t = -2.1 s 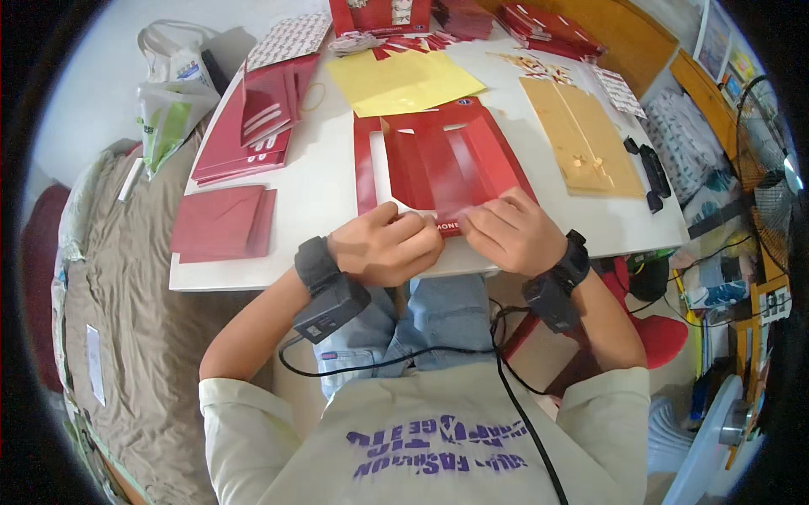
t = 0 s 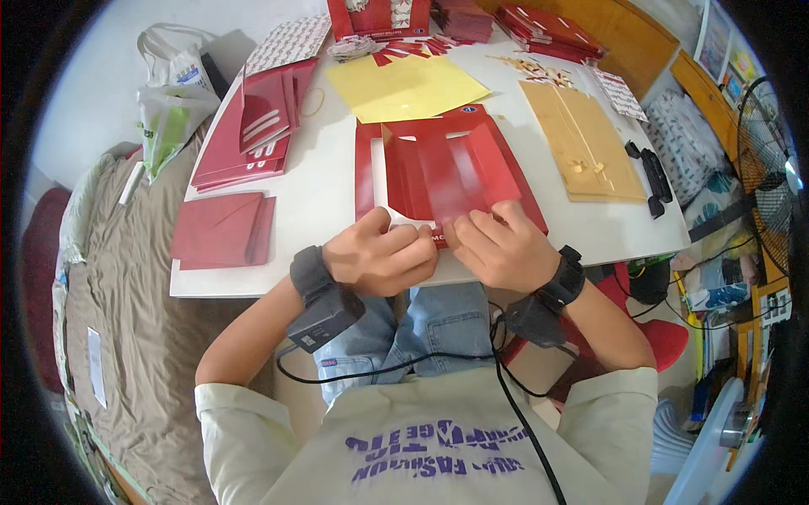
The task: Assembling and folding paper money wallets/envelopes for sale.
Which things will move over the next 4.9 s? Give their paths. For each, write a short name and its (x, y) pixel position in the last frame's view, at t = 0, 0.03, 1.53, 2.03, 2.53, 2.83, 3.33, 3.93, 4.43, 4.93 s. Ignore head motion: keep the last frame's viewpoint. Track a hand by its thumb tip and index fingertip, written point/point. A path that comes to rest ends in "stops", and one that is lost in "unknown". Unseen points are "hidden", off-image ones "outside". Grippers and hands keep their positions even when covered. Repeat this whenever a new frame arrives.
bundle of red folded cards and envelopes: (268, 106) (268, 106) (268, 106) (268, 106) (269, 94) (268, 98) (267, 100) (283, 91) (443, 108) (457, 90)
left hand: (409, 255)/(417, 247) (410, 255)/(418, 248) (382, 231)/(394, 211) (405, 222)/(407, 191) (293, 144)/(295, 123) (278, 157)/(270, 106) (289, 134)/(296, 91) (304, 120)/(307, 93) (449, 186)/(471, 154) (420, 136)/(399, 79)
right hand: (462, 244)/(467, 234) (463, 245)/(468, 234) (504, 209)/(503, 192) (505, 191)/(506, 178) (505, 164)/(504, 159) (501, 162)/(501, 157) (502, 169)/(499, 158) (497, 137)/(499, 131) (468, 119)/(481, 108) (481, 123)/(500, 91)

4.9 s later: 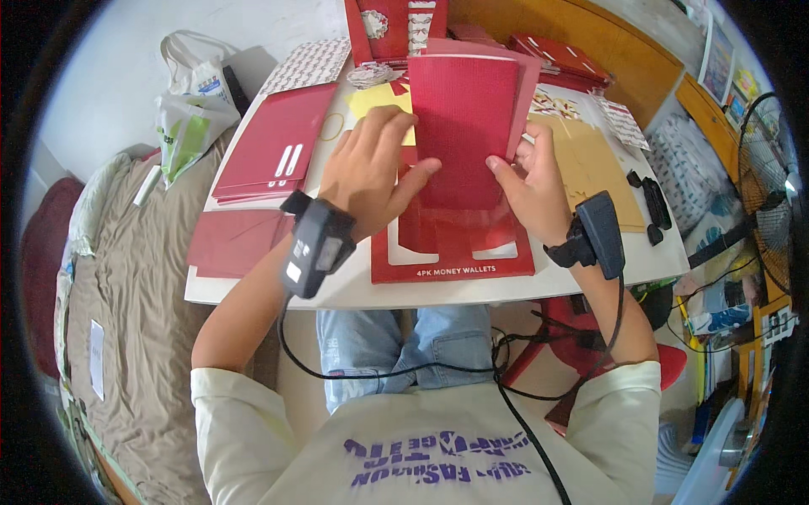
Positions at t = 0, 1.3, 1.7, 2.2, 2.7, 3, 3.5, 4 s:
red money wallet packaging box: (450, 215) (450, 215) (450, 215) (450, 215) (450, 215) (450, 215) (448, 234) (509, 244)
bundle of red folded cards and envelopes: (468, 129) (464, 165) (462, 160) (464, 161) (469, 157) (445, 165) (343, 182) (332, 164)
left hand: (433, 169)/(416, 115) (455, 162)/(444, 80) (466, 182)/(430, 95) (467, 185)/(434, 137) (467, 201)/(465, 165) (446, 196)/(449, 174) (352, 205)/(360, 190) (339, 182)/(351, 175)
right hand: (490, 157)/(508, 126) (478, 198)/(482, 142) (464, 190)/(477, 144) (466, 190)/(475, 143) (474, 192)/(481, 146) (476, 222)/(492, 163) (478, 313)/(465, 267) (565, 307)/(559, 260)

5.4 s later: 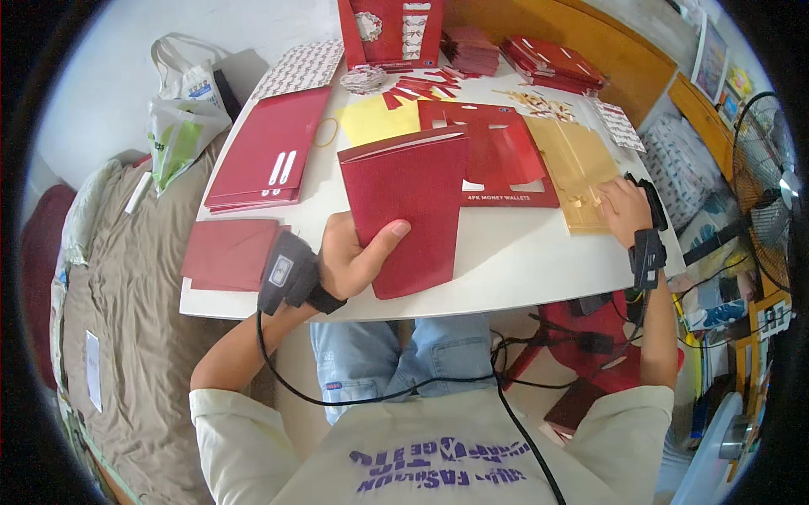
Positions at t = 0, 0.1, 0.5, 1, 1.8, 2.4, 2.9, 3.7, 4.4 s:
bundle of red folded cards and envelopes: (407, 210) (407, 210) (410, 211) (412, 210) (413, 208) (422, 206) (418, 192) (415, 180) (412, 181)
small adhesive square with yellow backing: hidden hidden (594, 197) (594, 198) (595, 199) (589, 182) (476, 186) (415, 186) (414, 186)
left hand: (401, 217)/(397, 231) (401, 221)/(396, 235) (405, 225)/(406, 219) (409, 229)/(411, 217) (412, 229)/(412, 215) (419, 223)/(418, 222) (417, 205)/(422, 208) (419, 207)/(425, 188) (419, 211)/(424, 189)
right hand: (601, 199)/(598, 191) (608, 206)/(605, 200) (603, 206)/(602, 199) (604, 209)/(602, 204) (603, 209)/(605, 205) (595, 192)/(592, 179) (478, 194)/(480, 175) (418, 190)/(424, 181) (416, 189)/(422, 181)

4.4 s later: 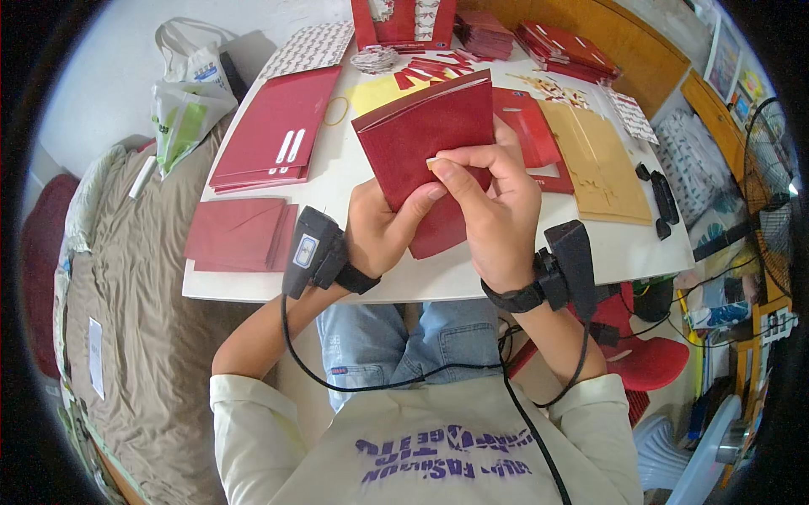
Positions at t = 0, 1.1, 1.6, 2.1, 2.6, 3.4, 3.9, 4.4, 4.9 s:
bundle of red folded cards and envelopes: (430, 158) (439, 172) (434, 172) (436, 173) (430, 171) (425, 170) (425, 167) stops

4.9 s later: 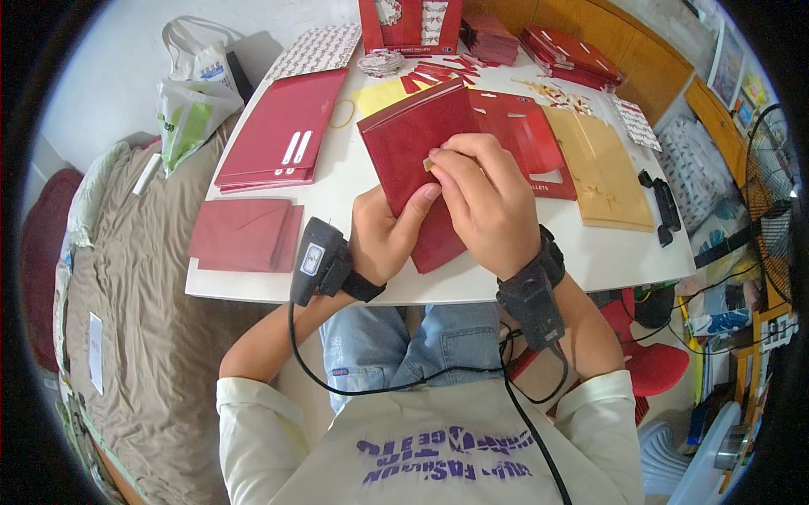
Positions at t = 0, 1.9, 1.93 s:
right hand: (440, 178)/(437, 157) (455, 176)/(454, 164) (456, 176)/(457, 164)

